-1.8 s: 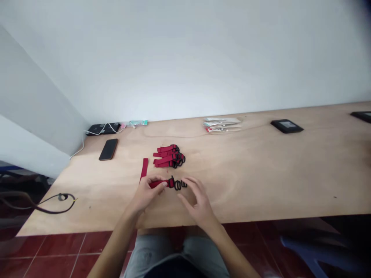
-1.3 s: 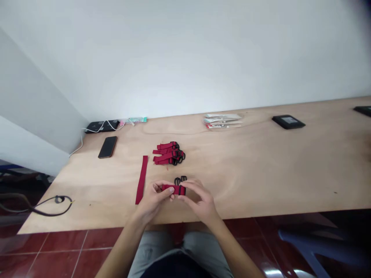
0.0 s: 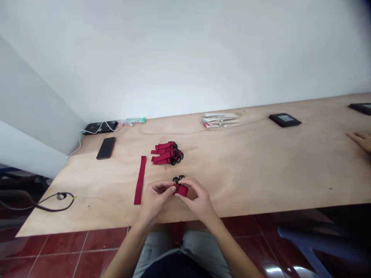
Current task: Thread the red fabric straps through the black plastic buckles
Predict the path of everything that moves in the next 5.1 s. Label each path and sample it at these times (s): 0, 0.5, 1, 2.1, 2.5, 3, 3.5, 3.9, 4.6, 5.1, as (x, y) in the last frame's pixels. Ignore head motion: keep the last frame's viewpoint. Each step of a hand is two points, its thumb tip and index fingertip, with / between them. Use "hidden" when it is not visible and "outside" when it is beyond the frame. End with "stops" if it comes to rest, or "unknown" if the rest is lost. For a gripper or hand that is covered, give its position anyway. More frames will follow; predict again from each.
red fabric strap: (181, 190) (181, 192) (185, 188) (171, 188) (164, 177) (181, 178) (227, 191) (227, 197) (225, 180) (193, 194)
black plastic buckle: (176, 188) (176, 190) (172, 188) (186, 183) (189, 179) hidden hidden hidden hidden hidden
black plastic buckle: hidden hidden hidden hidden hidden (178, 186) hidden hidden (188, 178) (188, 178)
left hand: (177, 187)/(175, 183) (177, 189)/(176, 185) (175, 193)/(174, 183) (165, 192)/(169, 188) (165, 183)/(163, 179) (175, 183)/(173, 180) (186, 188)/(192, 183) (185, 188)/(192, 183) (182, 182)/(184, 179) (177, 189)/(182, 191)
right hand: (177, 193)/(178, 184) (177, 194)/(176, 188) (183, 192)/(183, 185) (184, 185)/(185, 178) (186, 179)/(183, 176) (183, 186)/(181, 182) (192, 189)/(185, 178) (191, 183)/(187, 180) (222, 180)/(223, 178) (200, 182)/(200, 183)

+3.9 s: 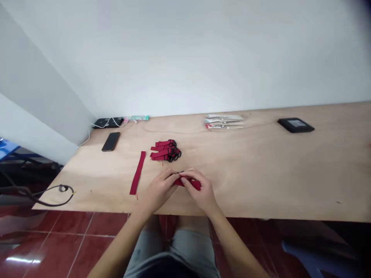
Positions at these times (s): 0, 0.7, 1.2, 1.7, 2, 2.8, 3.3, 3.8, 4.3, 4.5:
red fabric strap: (190, 183) (199, 172) (162, 176) (107, 191) (127, 171) (113, 156) (128, 162) stops
red fabric strap: (159, 158) (159, 158) (159, 158) (159, 158) (159, 158) (159, 158) (159, 158) (163, 156) (157, 168) (155, 176)
black plastic buckle: hidden hidden hidden hidden hidden hidden (170, 158) (170, 158) (169, 166) (166, 173)
left hand: (177, 183)/(184, 179) (176, 179)/(179, 175) (169, 183)/(173, 185) (140, 177)/(142, 175) (139, 167)/(140, 164) (137, 164)/(137, 161) (142, 167)/(146, 163) (164, 157)/(164, 155) (160, 168)/(159, 167) (157, 175)/(156, 173)
right hand: (183, 178)/(179, 176) (211, 178)/(213, 177) (189, 178)/(188, 178) (157, 195)/(156, 193) (165, 185)/(167, 172) (168, 181)/(169, 178) (170, 177)/(170, 176) (173, 174)/(171, 172) (172, 176)/(173, 165) (171, 179)/(168, 171)

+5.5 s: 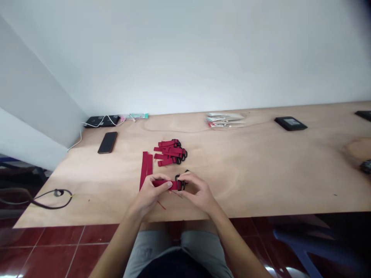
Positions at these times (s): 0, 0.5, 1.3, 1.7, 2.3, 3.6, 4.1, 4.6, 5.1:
red fabric strap: (168, 185) (172, 185) (180, 183) (179, 182) (180, 184) (183, 182) (183, 183) (186, 185) (184, 181)
black plastic buckle: (181, 185) (177, 186) (176, 183) (178, 182) (177, 184) (176, 181) (176, 183) (170, 185) (184, 180)
left hand: (175, 183)/(172, 182) (178, 183)/(176, 182) (175, 180)/(174, 175) (175, 183)/(172, 177) (174, 182)/(171, 178) (178, 187)/(177, 175) (179, 190)/(179, 179) (174, 188)/(171, 180) (172, 187)/(174, 182)
right hand: (178, 191)/(178, 180) (176, 192)/(176, 182) (179, 189)/(177, 179) (179, 187)/(179, 179) (176, 191)/(176, 180) (178, 186)/(176, 178) (177, 190)/(178, 181) (180, 188)/(187, 188) (181, 186)/(182, 176)

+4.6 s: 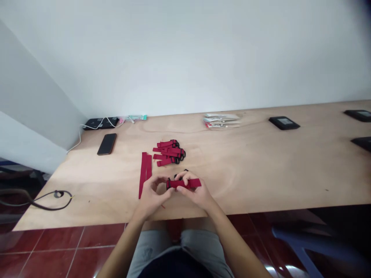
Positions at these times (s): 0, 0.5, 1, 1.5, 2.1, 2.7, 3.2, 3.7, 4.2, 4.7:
red fabric strap: (184, 184) (182, 180) (176, 181) (159, 174) (179, 187) (204, 166) (185, 180) (167, 182) (148, 178) (150, 188)
black plastic buckle: (169, 184) (182, 179) (182, 180) (185, 177) hidden hidden hidden hidden hidden hidden
black plastic buckle: (168, 185) (165, 186) (159, 187) (151, 173) (171, 179) (170, 180) (169, 178) (169, 176) stops
left hand: (173, 187)/(170, 179) (171, 186)/(172, 181) (165, 186)/(166, 183) (149, 171)/(150, 170) (170, 178)/(171, 177) (178, 180)/(178, 175) (175, 177)/(178, 173) (165, 175)/(162, 170) (149, 168)/(147, 169) (168, 163)/(171, 161)
right hand: (179, 187)/(186, 186) (180, 184)/(181, 175) (180, 184)/(180, 175) (180, 176)/(178, 170) (176, 178)/(174, 175) (209, 161)/(205, 163) (185, 167)/(184, 170) (173, 167)/(171, 166) (174, 163)/(171, 157) (173, 168)/(171, 163)

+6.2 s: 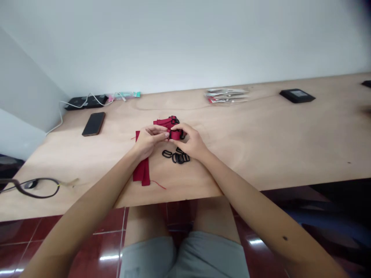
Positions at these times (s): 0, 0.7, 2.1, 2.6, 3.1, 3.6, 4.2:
red fabric strap: (175, 134) (175, 136) (182, 127) (169, 130) (164, 135) (161, 128) (155, 128)
black plastic buckle: (169, 134) (171, 135) (169, 130) (165, 129) (172, 137) (174, 138) (171, 147)
black plastic buckle: hidden hidden hidden (156, 130) hidden hidden (146, 121)
left hand: (171, 134)/(167, 130) (173, 137)/(170, 129) (169, 135)/(172, 127) (164, 130)/(164, 127) (170, 134)/(168, 132) (155, 122)/(152, 120) (146, 117)/(147, 119)
right hand: (171, 139)/(171, 130) (171, 139)/(171, 132) (180, 124)/(172, 126) (174, 132)/(173, 129) (168, 142)/(168, 133) (169, 144)/(171, 137) (166, 153)/(170, 144)

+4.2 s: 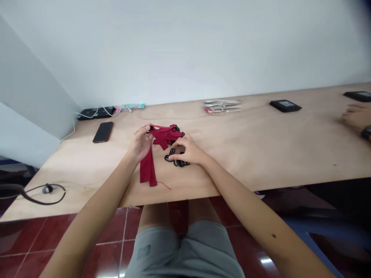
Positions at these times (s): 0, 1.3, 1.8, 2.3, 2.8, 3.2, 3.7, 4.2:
red fabric strap: (159, 135) (176, 147) (195, 147) (179, 149) (162, 140) (146, 147) (144, 167) (144, 167)
black plastic buckle: (151, 129) (162, 137) (171, 152) hidden hidden hidden hidden hidden
left hand: (151, 126)/(152, 127) (162, 134)/(162, 130) (178, 158)/(176, 150) (177, 149)/(175, 150) (163, 138)/(160, 138) (150, 153)/(146, 140) (164, 141)/(169, 135) (149, 140)/(151, 131)
right hand: (168, 157)/(171, 150) (178, 145)/(180, 150) (190, 138)/(192, 144) (175, 144)/(182, 148) (188, 127)/(189, 136) (180, 133)/(181, 126) (180, 138)/(178, 133) (179, 137)/(180, 132)

